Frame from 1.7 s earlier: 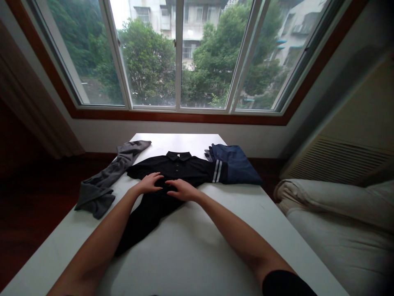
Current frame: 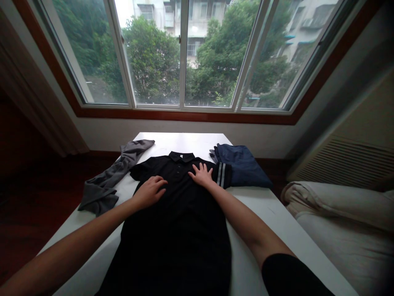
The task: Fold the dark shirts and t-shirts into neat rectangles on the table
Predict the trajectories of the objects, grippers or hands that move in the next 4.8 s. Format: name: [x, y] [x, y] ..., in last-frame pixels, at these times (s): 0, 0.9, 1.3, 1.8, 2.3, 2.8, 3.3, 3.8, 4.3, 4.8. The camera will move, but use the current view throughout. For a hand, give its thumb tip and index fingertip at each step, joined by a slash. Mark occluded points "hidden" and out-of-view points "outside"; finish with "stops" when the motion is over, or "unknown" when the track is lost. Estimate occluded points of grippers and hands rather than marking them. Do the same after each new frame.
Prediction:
black polo shirt with striped sleeve: [180, 214] [180, 195] [177, 197] [179, 197] [179, 194] [178, 195] [177, 193] [175, 191] [174, 190] [174, 188]
left hand: [166, 190]/[169, 184] [171, 156]/[168, 152] [184, 173]/[185, 165] [206, 163]/[204, 157] [177, 155]/[178, 154] [147, 156]/[144, 155] unknown
right hand: [189, 172]/[194, 165] [188, 156]/[190, 151] [208, 148]/[210, 146] [215, 151]/[216, 149] [196, 150]/[197, 152] [193, 156]/[195, 153] [161, 159]/[162, 153] [153, 164]/[152, 159] [153, 162]/[154, 156] [155, 162]/[157, 161]

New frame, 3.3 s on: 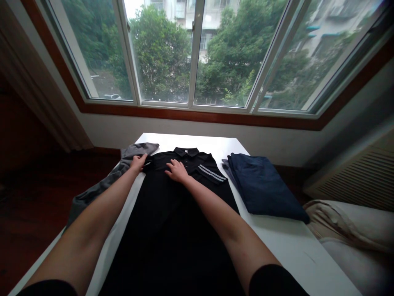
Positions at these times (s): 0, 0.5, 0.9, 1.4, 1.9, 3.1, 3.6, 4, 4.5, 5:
black polo shirt with striped sleeve: [182, 215] [180, 212] [179, 210] [179, 209] [184, 214] [182, 213] [182, 212] [180, 216] [173, 217] [174, 215]
right hand: [165, 172]/[167, 164] [155, 178]/[155, 171] [155, 176]/[157, 168] [158, 176]/[160, 173] [200, 171]/[202, 164] [209, 163]/[210, 160] [209, 161]/[211, 161] [204, 156]/[207, 157] [193, 151]/[193, 154] [187, 165]/[188, 159]

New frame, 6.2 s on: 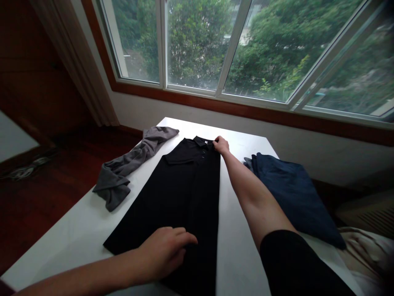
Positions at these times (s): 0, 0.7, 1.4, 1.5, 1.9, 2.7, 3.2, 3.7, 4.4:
black polo shirt with striped sleeve: [182, 197] [184, 202] [184, 202] [184, 205] [186, 206] [193, 223] [194, 219] [197, 216] [197, 218]
left hand: [180, 253]/[198, 245] outside/[225, 279] [162, 161]/[164, 163] [160, 159]/[160, 159] [168, 159]/[165, 154] [180, 150]/[179, 146] [183, 142]/[181, 139] [189, 152]/[191, 150] unknown
right hand: [214, 143]/[215, 141] [204, 150]/[209, 145] [152, 201]/[155, 198] [132, 224]/[135, 214] outside/[126, 278] outside outside outside outside

